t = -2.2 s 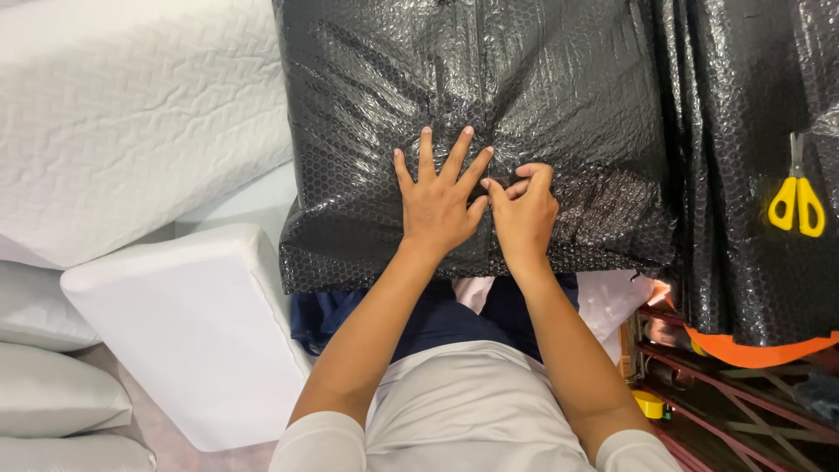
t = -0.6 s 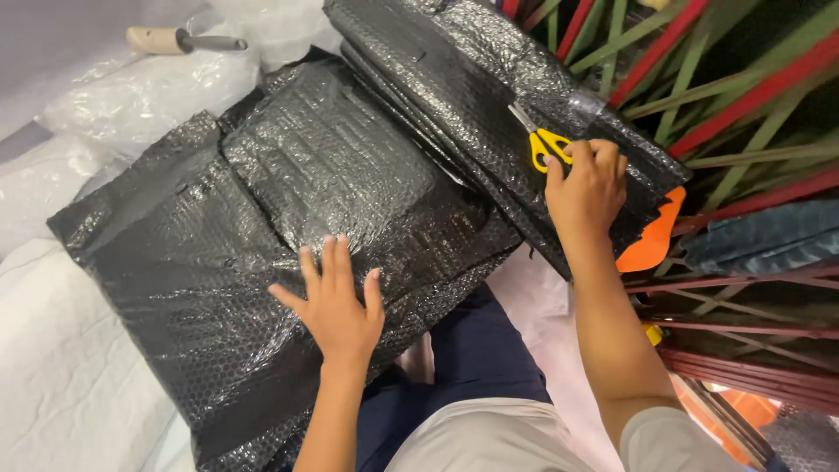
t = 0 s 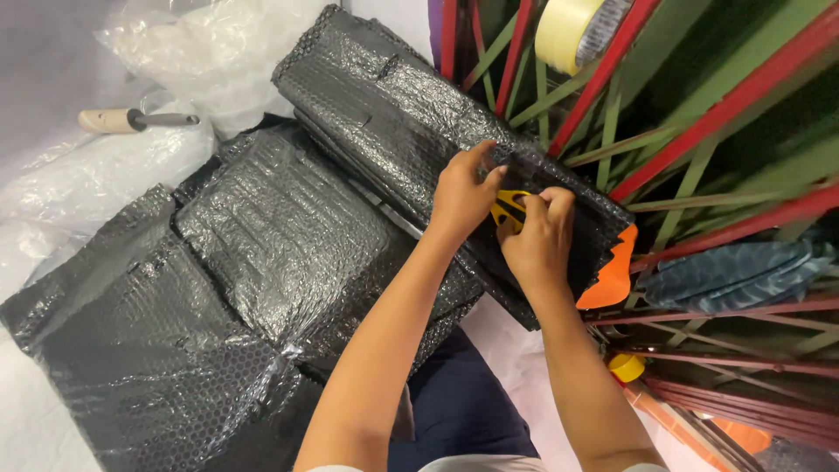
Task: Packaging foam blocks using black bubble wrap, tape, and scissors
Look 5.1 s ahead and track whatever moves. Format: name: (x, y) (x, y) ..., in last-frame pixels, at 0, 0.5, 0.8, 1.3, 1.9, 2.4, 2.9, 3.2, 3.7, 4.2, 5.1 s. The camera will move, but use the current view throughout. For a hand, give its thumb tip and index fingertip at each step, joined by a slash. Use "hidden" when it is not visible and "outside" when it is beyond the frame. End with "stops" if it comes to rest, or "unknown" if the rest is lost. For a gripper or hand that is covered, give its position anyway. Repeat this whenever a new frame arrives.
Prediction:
yellow-handled scissors: (505, 206) (542, 222) (566, 237) (526, 226) (511, 289) (493, 282) (492, 268) (487, 269) (490, 264) (480, 275) (484, 209)
piece of clear tape: hidden (524, 152) (496, 215) (473, 259) (440, 255) (431, 252) (429, 250) (429, 250) (429, 249) (428, 279) (336, 350)
left hand: (503, 169)/(495, 144) (520, 166)/(517, 163) (492, 210)/(494, 200) (460, 270)/(462, 255) (435, 255)/(436, 255) (424, 255)/(427, 255) (423, 254)/(425, 252) (426, 255)/(428, 254) (426, 255)/(430, 255) (421, 281)/(423, 281) (335, 356)/(322, 343)
right hand: (511, 224)/(525, 206) (553, 243)/(571, 227) (525, 251)/(574, 217) (491, 240)/(540, 222) (498, 316)/(513, 301) (503, 304)/(507, 300) (503, 286)/(507, 282) (494, 288)/(500, 286) (498, 280)/(509, 286) (489, 306)/(500, 287) (458, 242)/(454, 235)

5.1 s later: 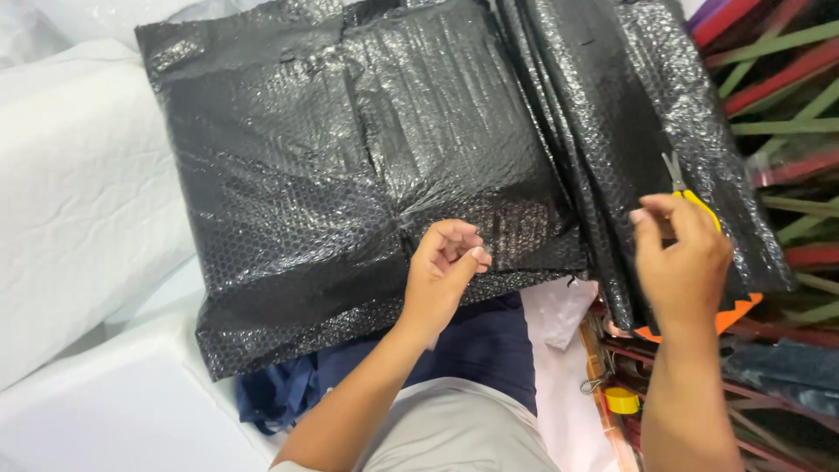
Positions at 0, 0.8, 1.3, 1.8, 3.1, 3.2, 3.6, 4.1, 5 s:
yellow-handled scissors: (686, 197) (677, 214) stops
piece of clear tape: (482, 246) (404, 252) (410, 96) (361, 31) (347, 63) (349, 61) (352, 42) (353, 49) (344, 45)
left hand: (478, 251)/(473, 233) (398, 250)/(382, 235) (307, 129)/(305, 97) (331, 64)/(329, 35) (322, 45)/(316, 29) (330, 53)/(317, 24) (338, 69)/(335, 42) (338, 69)/(332, 37) (338, 71)/(334, 49)
right hand: (643, 214)/(644, 205) (416, 250)/(417, 254) (417, 100)/(421, 88) (367, 27)/(364, 26) (353, 58)/(357, 59) (353, 56)/(356, 56) (358, 34)/(362, 38) (355, 44)/(361, 48) (346, 41)/(354, 50)

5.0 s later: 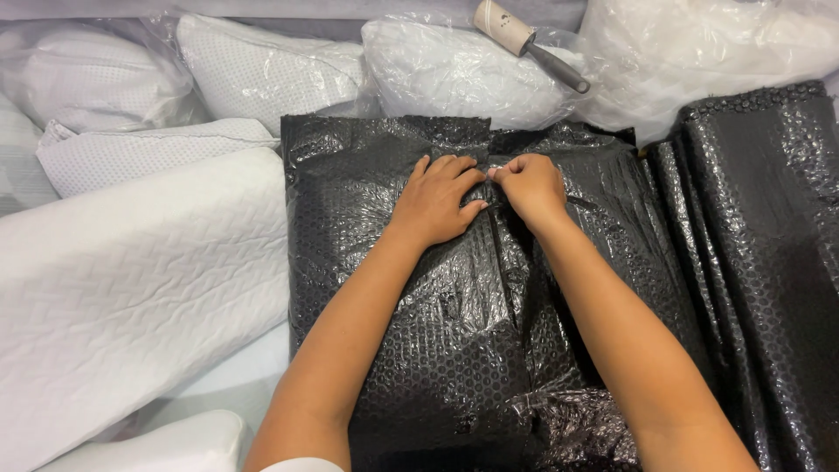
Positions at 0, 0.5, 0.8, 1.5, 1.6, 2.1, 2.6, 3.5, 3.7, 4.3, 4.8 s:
left hand: (483, 204)/(482, 179) (482, 205)/(480, 186) (485, 201)/(484, 178) (489, 253)/(489, 205) (465, 326)/(469, 275) (456, 469)/(478, 443) outside outside outside outside outside
right hand: (495, 173)/(499, 180) (494, 175)/(504, 183) (518, 166)/(526, 160) (562, 282)/(561, 253) (594, 348)/(597, 327) outside/(536, 444) outside outside outside outside outside

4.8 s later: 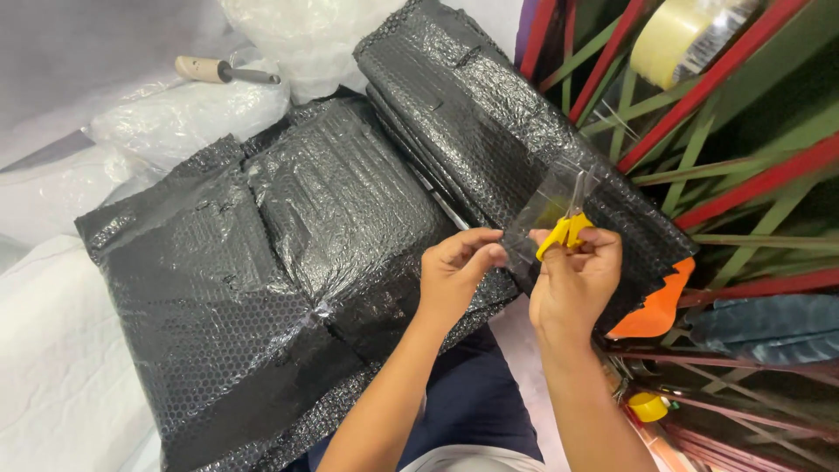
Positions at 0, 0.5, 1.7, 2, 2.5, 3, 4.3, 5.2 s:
yellow-handled scissors: (570, 223) (565, 231) (531, 273) (529, 268) (522, 263) (518, 256) hidden hidden
piece of clear tape: (514, 249) (515, 257) (473, 230) (475, 229) (475, 227) (476, 223) (323, 409) (346, 427)
left hand: (502, 248)/(502, 234) (505, 253)/(506, 248) (472, 236)/(466, 236) (473, 237)/(468, 237) (473, 235)/(469, 236) (474, 229)/(470, 229) (322, 408)/(315, 407) (351, 424)/(348, 419)
right hand: (537, 234)/(581, 238) (534, 238)/(576, 238) (535, 303)/(560, 293) (534, 296)/(557, 285) (525, 287)/(554, 278) (531, 273)/(537, 279) unknown

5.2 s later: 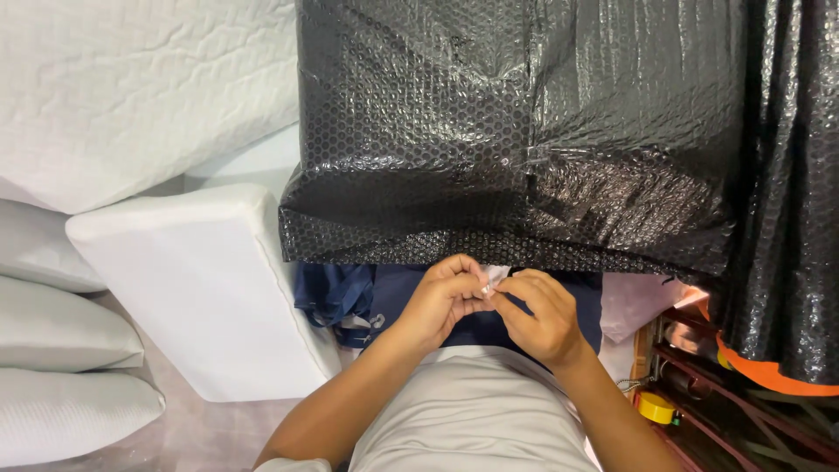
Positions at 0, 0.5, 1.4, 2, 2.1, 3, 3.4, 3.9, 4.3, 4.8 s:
foam block in black bubble wrap: (522, 111) (522, 111) (533, 90) (537, 75) (537, 73) (534, 61) (528, 78) (512, 84) (517, 89) (521, 67)
piece of clear tape: (490, 287) (560, 271) (567, 247) (589, 220) (592, 216) (569, 193) (574, 189) (578, 180) (583, 176) (587, 177)
left hand: (486, 284)/(483, 277) (485, 270)/(479, 257) (495, 264)/(492, 257) (500, 242)/(508, 230) (501, 237)/(507, 222) (500, 214)/(515, 196) (460, 233)/(470, 219) (306, 218)/(272, 212) (303, 251)/(313, 234) (369, 237)/(368, 213)
right hand: (493, 284)/(491, 295) (559, 281)/(567, 285) (570, 265)/(575, 263) (584, 238)/(596, 232) (588, 232)/(600, 228) (574, 206)/(582, 205) (584, 199)/(588, 206) (584, 194)/(593, 195) (585, 192)/(595, 187) (581, 190)/(604, 183)

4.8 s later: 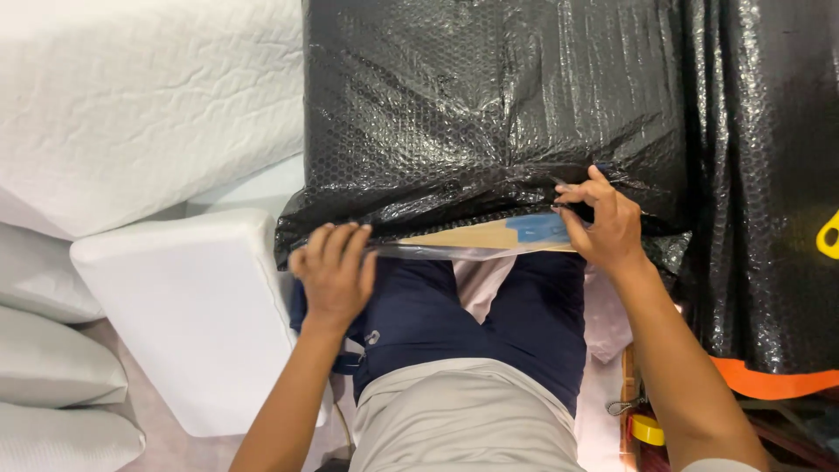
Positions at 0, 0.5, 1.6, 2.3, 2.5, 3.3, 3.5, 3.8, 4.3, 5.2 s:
foam block in black bubble wrap: (498, 98) (486, 90) (483, 95) (487, 86) (490, 92) (482, 79) stops
piece of clear tape: (560, 191) (535, 202) hidden hidden (521, 205) (526, 164) (532, 156) (534, 153) (530, 167) (536, 148)
left hand: (367, 248)/(367, 226) (377, 215)/(387, 209) (465, 208)/(468, 209) (469, 211)/(468, 202) (471, 211)/(469, 202) (471, 189)/(461, 185) (467, 187)/(461, 180) (465, 186)/(462, 178) (470, 184)/(467, 176) (473, 176)/(467, 175)
right hand: (556, 203)/(574, 196) (530, 214)/(545, 204) (661, 265)/(669, 257) (582, 257)/(625, 244) (520, 224)/(531, 219) (522, 188)/(540, 174) (522, 185)/(544, 167) (522, 183)/(547, 160) (525, 186)/(543, 176) (524, 183)/(547, 152)

